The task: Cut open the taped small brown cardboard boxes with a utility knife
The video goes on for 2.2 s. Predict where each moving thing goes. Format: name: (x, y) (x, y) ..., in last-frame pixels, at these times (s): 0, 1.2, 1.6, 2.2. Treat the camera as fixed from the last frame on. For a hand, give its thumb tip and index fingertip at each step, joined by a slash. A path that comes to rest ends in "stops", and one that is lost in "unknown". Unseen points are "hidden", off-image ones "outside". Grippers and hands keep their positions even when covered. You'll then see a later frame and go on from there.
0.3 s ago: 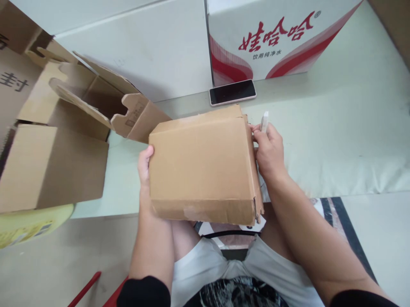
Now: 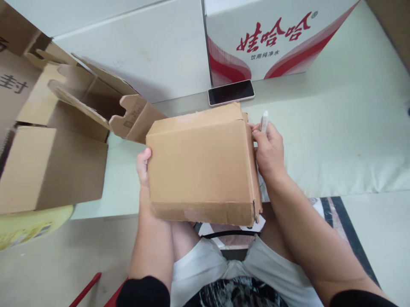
left hand: (150, 147)/(171, 141) (157, 140)/(174, 143) unknown

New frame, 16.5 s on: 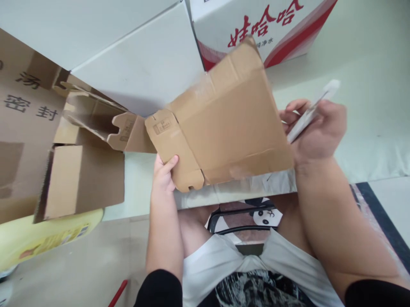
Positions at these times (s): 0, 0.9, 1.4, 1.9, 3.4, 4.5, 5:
small brown cardboard box: (221, 124) (237, 144) (280, 89) (340, 13) stops
white utility knife: hidden (324, 142) (367, 67) outside (163, 265) (269, 149) (256, 139)
small brown cardboard box: (83, 177) (83, 177) (83, 177) (83, 177) (153, 226) (209, 160) (198, 154)
left hand: (179, 157)/(169, 149) (180, 150)/(179, 149) (190, 153)/(191, 155) (183, 151)/(185, 155) outside/(69, 296) (166, 176)/(160, 154) (150, 159)/(158, 153)

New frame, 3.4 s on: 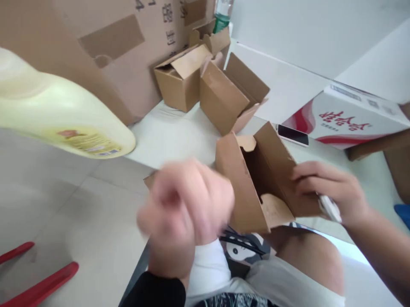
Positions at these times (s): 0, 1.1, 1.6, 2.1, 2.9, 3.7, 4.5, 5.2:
white utility knife: (329, 207) (348, 182) (311, 174) (336, 179) (345, 177) (394, 185) (366, 188) (377, 190)
small brown cardboard box: (263, 183) (297, 165) (270, 156) (284, 141) (300, 156) (304, 157) (308, 163) (307, 163)
left hand: (213, 207)/(224, 193) (285, 155)/(267, 138) (252, 135)/(253, 136) (257, 144)/(250, 151) (293, 172)/(297, 159) (297, 173)/(305, 160) (307, 185)/(312, 172) (298, 179)/(301, 164)
right hand: (294, 190)/(298, 196) (322, 175)/(321, 166) (301, 167)/(293, 166) (312, 178)/(317, 160) (325, 170)/(317, 170) outside/(395, 184) (337, 176)/(341, 175) outside/(389, 195)

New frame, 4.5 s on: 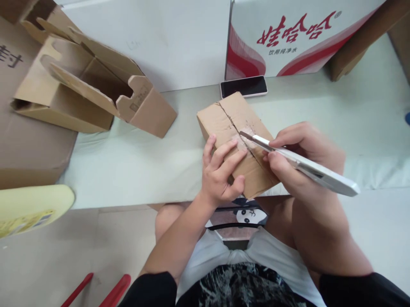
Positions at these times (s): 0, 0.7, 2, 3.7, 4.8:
white utility knife: (301, 164) (326, 154) (283, 118) hidden (283, 118)
small brown cardboard box: (238, 143) (237, 144) (226, 130) hidden (210, 137)
left hand: (241, 176)/(247, 152) (227, 174)/(232, 148) unknown
right hand: (268, 154)/(269, 154) (375, 144)/(346, 155) (260, 153)/(255, 135) unknown

